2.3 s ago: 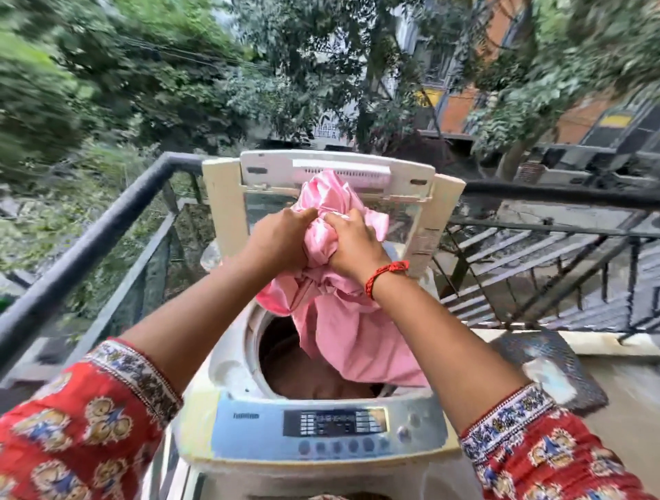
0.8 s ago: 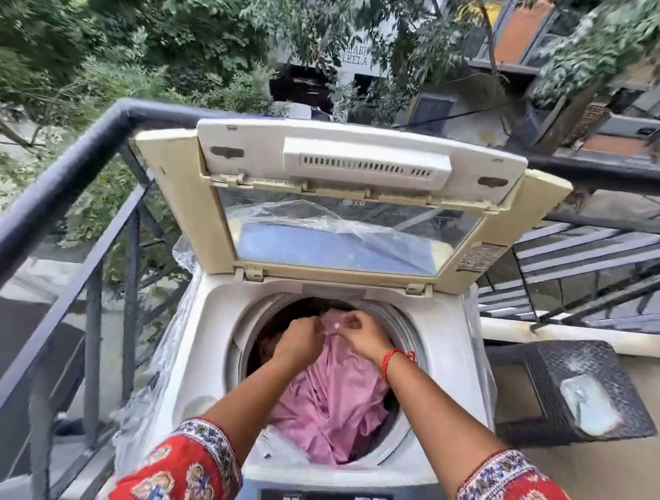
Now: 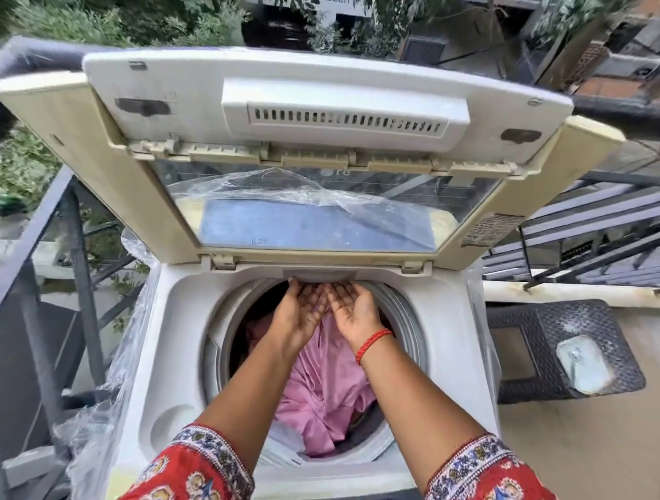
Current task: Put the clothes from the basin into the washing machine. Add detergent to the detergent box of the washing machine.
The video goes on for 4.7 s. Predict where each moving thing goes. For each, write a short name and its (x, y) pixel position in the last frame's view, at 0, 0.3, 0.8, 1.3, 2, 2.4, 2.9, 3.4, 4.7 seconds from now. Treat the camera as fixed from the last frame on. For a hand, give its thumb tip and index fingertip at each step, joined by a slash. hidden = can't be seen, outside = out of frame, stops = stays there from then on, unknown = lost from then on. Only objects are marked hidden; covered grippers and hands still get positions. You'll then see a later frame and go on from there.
grey detergent drawer: (322, 274) (321, 275) (320, 289) stops
square detergent dish: (585, 364) (585, 364) (585, 364) (585, 364) (585, 364) (585, 364) (585, 364) (607, 374) (296, 359)
metal spoon: (573, 363) (573, 363) (573, 363) (573, 363) (573, 363) (573, 363) (572, 367) (589, 381) (292, 372)
left hand: (296, 278)/(316, 279) (298, 277)/(317, 276) (300, 315)/(314, 307) (353, 320)/(363, 313) (617, 369)/(598, 372) (559, 363)/(548, 364) (563, 354)/(548, 351) (578, 357)/(571, 361) (238, 383)/(253, 398)
right hand: (347, 282)/(342, 280) (344, 280)/(339, 279) (343, 313)/(335, 310) (384, 320)/(377, 312) (625, 409)/(628, 406) (587, 391)/(582, 394) (585, 386)/(584, 393) (618, 410)/(622, 425) (311, 402)/(316, 401)

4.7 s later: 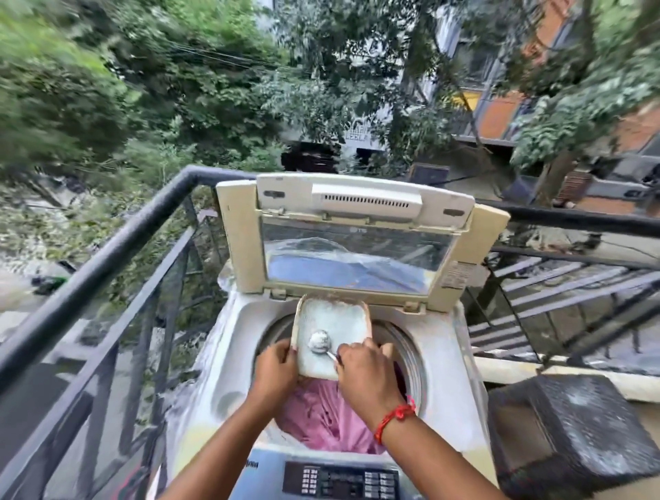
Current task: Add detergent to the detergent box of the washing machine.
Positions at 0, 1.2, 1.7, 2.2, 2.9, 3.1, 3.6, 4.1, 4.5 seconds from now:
square detergent dish: (331, 335) (319, 351) (305, 361) (292, 373) (319, 365) (345, 359) (436, 361) (591, 410) (614, 441)
metal spoon: (327, 348) (336, 378) (341, 332) (349, 318) (352, 319) (360, 350) (436, 371) (584, 423) (608, 452)
left hand: (293, 349)/(302, 360) (281, 361)/(286, 369) (267, 375)/(271, 388) (253, 389)/(262, 401) (283, 373)/(292, 387) (310, 365)/(321, 371) (400, 360)/(410, 370) (550, 388)/(565, 401) (580, 418)/(579, 425)
right hand: (339, 367)/(342, 367) (349, 375)/(344, 377) (353, 341)/(347, 342) (368, 328)/(359, 329) (368, 326)/(361, 322) (375, 366)/(365, 353) (443, 399)/(440, 381) (613, 457)/(627, 452) (630, 480)/(645, 490)

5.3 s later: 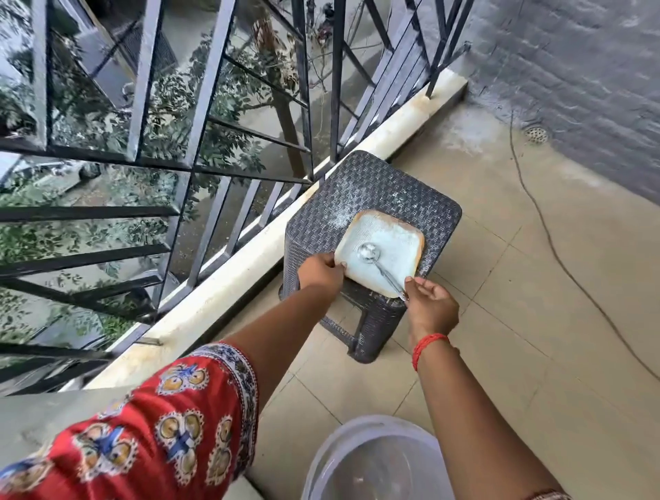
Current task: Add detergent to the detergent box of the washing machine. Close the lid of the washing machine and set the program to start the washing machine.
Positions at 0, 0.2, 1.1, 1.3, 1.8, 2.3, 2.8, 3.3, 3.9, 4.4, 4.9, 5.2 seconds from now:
left hand: (339, 263)/(344, 263) (328, 267)/(327, 254) unknown
right hand: (409, 280)/(412, 281) (451, 282)/(432, 279) unknown

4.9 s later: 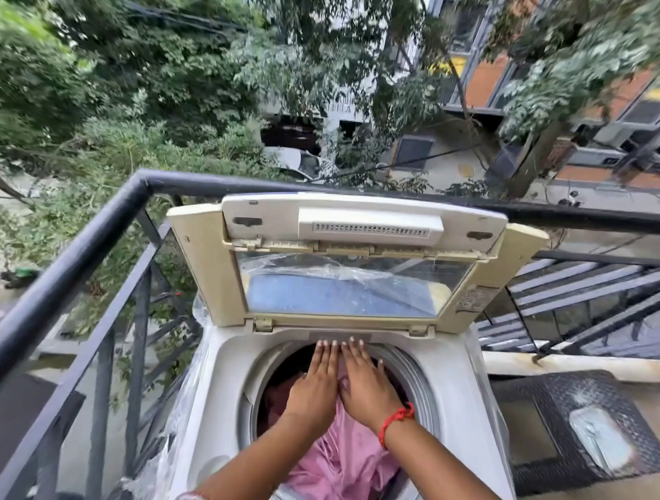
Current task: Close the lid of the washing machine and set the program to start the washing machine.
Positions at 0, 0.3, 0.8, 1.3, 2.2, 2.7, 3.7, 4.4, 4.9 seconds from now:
folding washing machine lid: (351, 266) (351, 266) (351, 266) (354, 267) (356, 366) (350, 404) (344, 427) stops
left hand: (329, 381)/(333, 337) (328, 375)/(318, 322) (351, 244)/(348, 182) (318, 228)/(328, 179) (325, 463)/(318, 456) outside outside outside outside
right hand: (342, 378)/(344, 339) (358, 356)/(363, 319) (408, 244)/(414, 207) (408, 237)/(401, 230) (416, 465)/(410, 444) outside outside outside outside

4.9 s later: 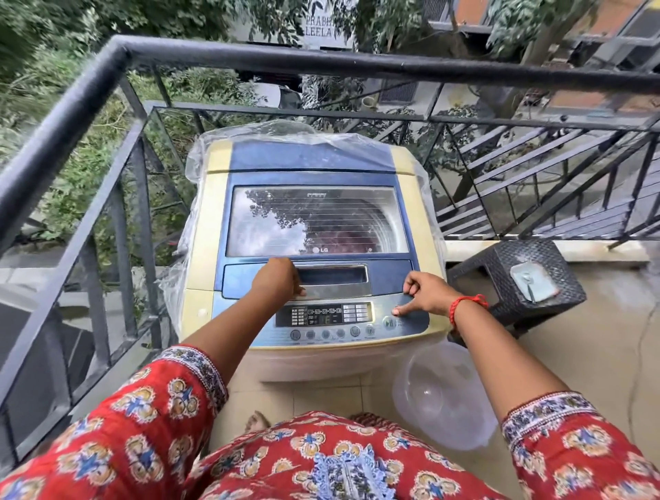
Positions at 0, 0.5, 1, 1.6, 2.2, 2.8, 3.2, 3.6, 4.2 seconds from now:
left hand: (303, 296)/(294, 291) (305, 294)/(295, 289) (305, 293)/(296, 289) (305, 293)/(296, 289) (304, 292)/(295, 288) (311, 293)/(318, 282) (310, 267)/(324, 284) stops
right hand: (394, 318)/(407, 296) (390, 313)/(400, 300) (386, 324)/(399, 304) (385, 326)/(402, 303) (386, 327)/(403, 302) (366, 283)/(356, 293) (345, 266)/(325, 289) (343, 263)/(327, 290) (341, 259)/(326, 285)

